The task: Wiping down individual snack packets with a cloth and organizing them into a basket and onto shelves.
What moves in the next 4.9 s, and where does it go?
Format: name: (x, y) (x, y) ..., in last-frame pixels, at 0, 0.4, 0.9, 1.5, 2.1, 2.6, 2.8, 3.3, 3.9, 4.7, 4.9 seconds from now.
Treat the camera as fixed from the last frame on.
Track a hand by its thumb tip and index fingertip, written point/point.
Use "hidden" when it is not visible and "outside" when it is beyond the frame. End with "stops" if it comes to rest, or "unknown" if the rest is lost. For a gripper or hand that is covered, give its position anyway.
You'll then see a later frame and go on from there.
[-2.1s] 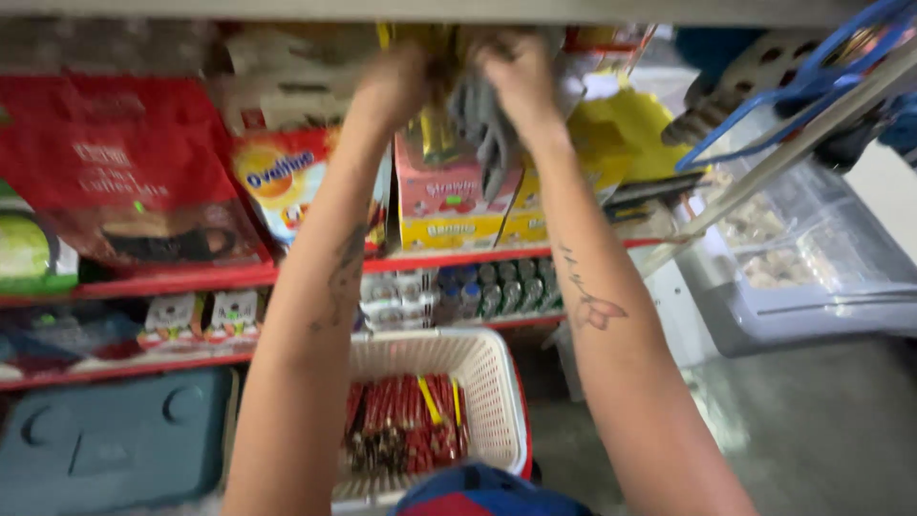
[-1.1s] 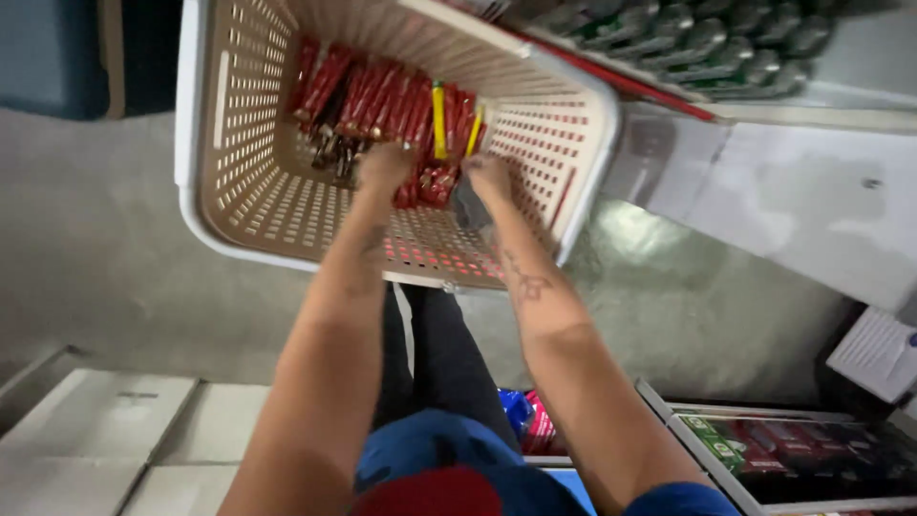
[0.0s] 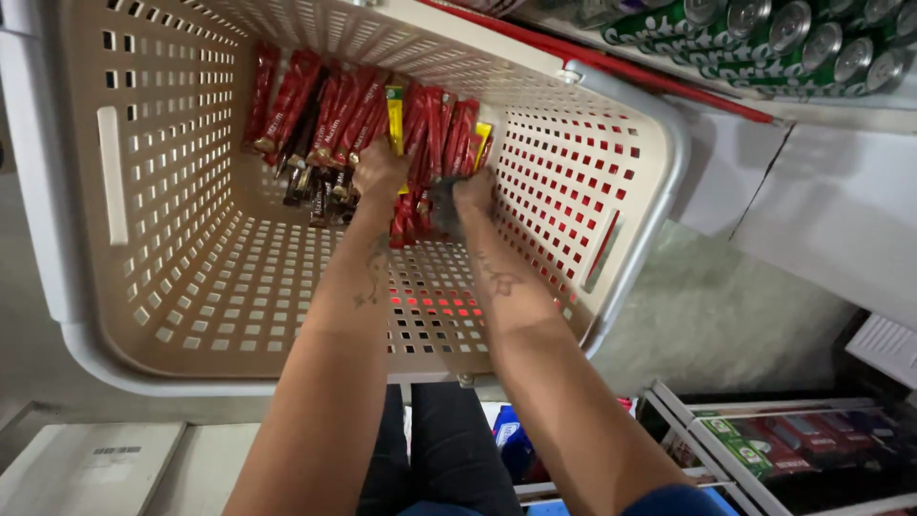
gray cloth: (446, 208) (442, 233) (502, 288) outside hidden hidden hidden hidden hidden outside outside
yellow stick packets: (397, 126) (388, 131) (380, 206) outside hidden hidden hidden hidden hidden hidden hidden
left hand: (415, 154)/(392, 150) (402, 157)/(376, 151) (369, 207)/(392, 209) (834, 468)/(758, 312) unknown
right hand: (462, 184)/(482, 173) (443, 208)/(457, 206) (568, 246)/(567, 192) unknown

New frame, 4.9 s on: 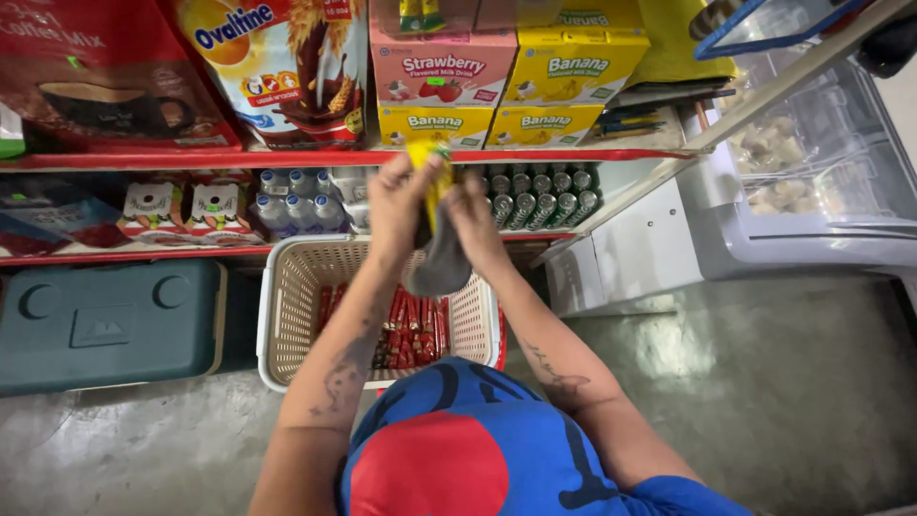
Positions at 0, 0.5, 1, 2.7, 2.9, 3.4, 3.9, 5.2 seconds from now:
gray cloth: (441, 258) (469, 241) (508, 58) (432, 334) (437, 337) (416, 323) (421, 342) (405, 283)
yellow stick packets: (433, 172) (445, 185) outside hidden hidden hidden hidden hidden
bunch of red stick packets: (375, 310) (375, 310) (375, 310) (375, 310) (375, 310) (380, 298) (375, 308) (356, 264)
left hand: (444, 161)/(442, 161) (459, 165)/(452, 161) outside (373, 327)/(374, 324) (392, 340)/(380, 337) (400, 330)/(383, 325) (403, 318)/(391, 337) (404, 316)/(399, 321)
right hand: (437, 185)/(457, 172) (450, 194)/(457, 177) outside (422, 313)/(432, 302) (426, 318)/(435, 312) (404, 315)/(419, 311) (412, 316)/(429, 314) (401, 237)/(384, 226)

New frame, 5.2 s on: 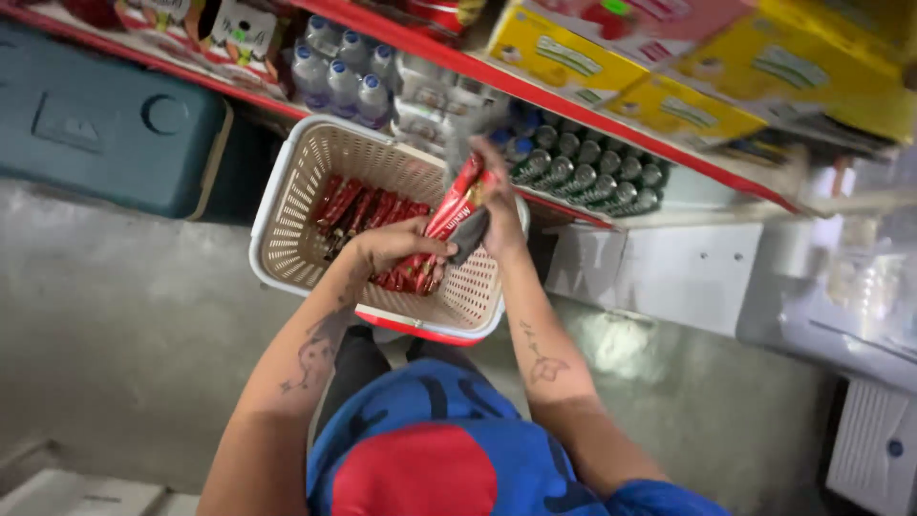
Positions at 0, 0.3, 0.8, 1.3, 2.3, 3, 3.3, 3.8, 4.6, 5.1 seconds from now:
gray cloth: (470, 229) (537, 230) (530, 271) (528, 229) (544, 242) (575, 222) (548, 241) (543, 231) (526, 282) (599, 214)
bunch of red stick packets: (454, 208) (499, 218) (566, 200) (637, 193) (571, 195) (618, 169) (594, 159) (645, 160) (608, 193) (618, 164)
left hand: (450, 258)/(440, 260) (497, 238)/(493, 220) (523, 245)/(522, 223) (550, 258)/(529, 252) (541, 245)/(531, 244) (545, 252)/(527, 252) (548, 222)/(531, 212) (547, 247)/(535, 216) (693, 146)/(679, 149) (649, 148)/(636, 140)
right hand: (491, 180)/(470, 152) (550, 159)/(534, 156) (560, 172)/(597, 141) (521, 237)/(529, 202) (585, 168)/(579, 152) (645, 147)/(648, 130) (559, 211)/(594, 163) (568, 194)/(598, 172) (525, 244)/(548, 200) (692, 181)/(650, 166)

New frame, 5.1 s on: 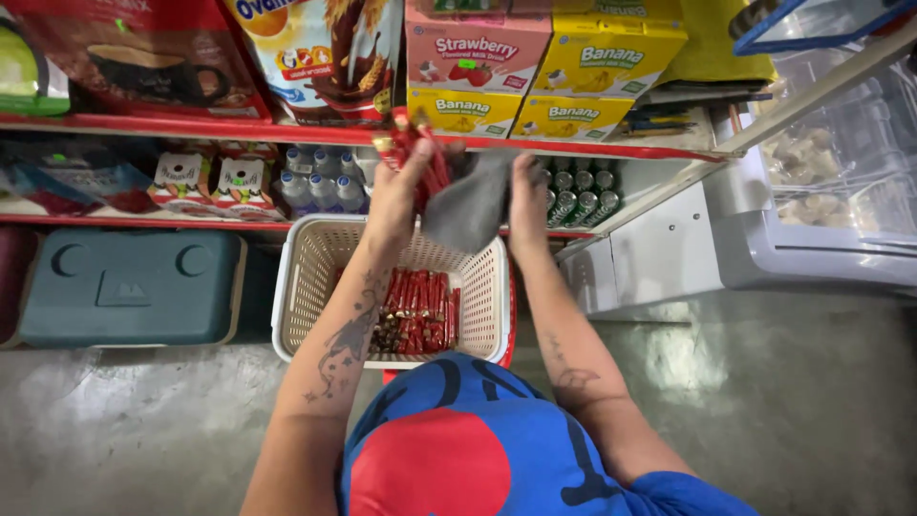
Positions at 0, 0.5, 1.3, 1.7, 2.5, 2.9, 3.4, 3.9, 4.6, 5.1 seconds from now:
gray cloth: (473, 204) (459, 223) (460, 192) (484, 204) (512, 179) (531, 34) (517, 9) (523, 10) (509, 9) (529, 1)
bunch of red stick packets: (415, 155) (440, 148) (436, 149) (462, 156) (548, 40) outside outside outside outside outside
left hand: (439, 140)/(443, 141) (452, 148)/(462, 150) (442, 166)/(446, 172) (467, 201)/(464, 191) (539, 96)/outside outside outside outside outside outside
right hand: (503, 153)/(503, 161) (442, 177)/(467, 140) (492, 170)/(492, 141) (505, 101)/(492, 95) (499, 85)/(506, 72) outside outside outside outside outside

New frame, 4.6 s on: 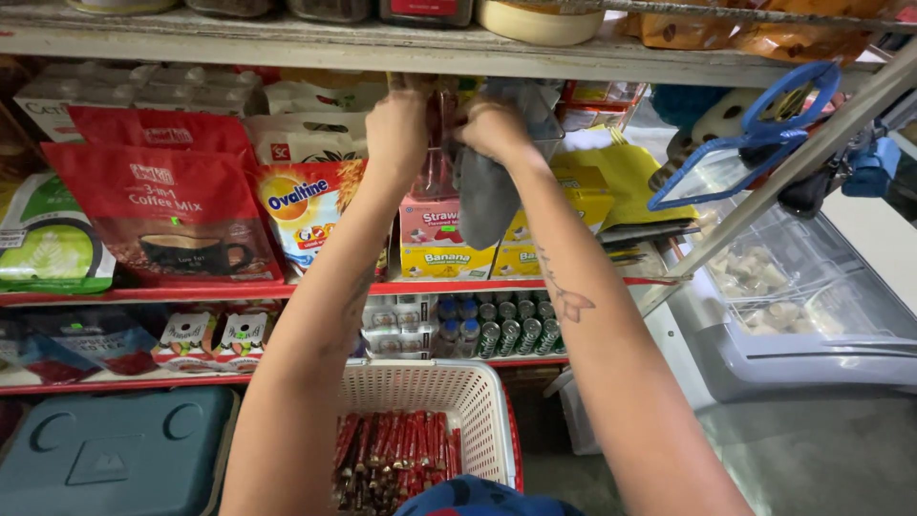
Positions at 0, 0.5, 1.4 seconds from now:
bunch of red stick packets: (441, 129) (436, 105) (430, 109)
left hand: (413, 113)/(412, 116) (458, 179)/(441, 166) (445, 178)/(432, 171)

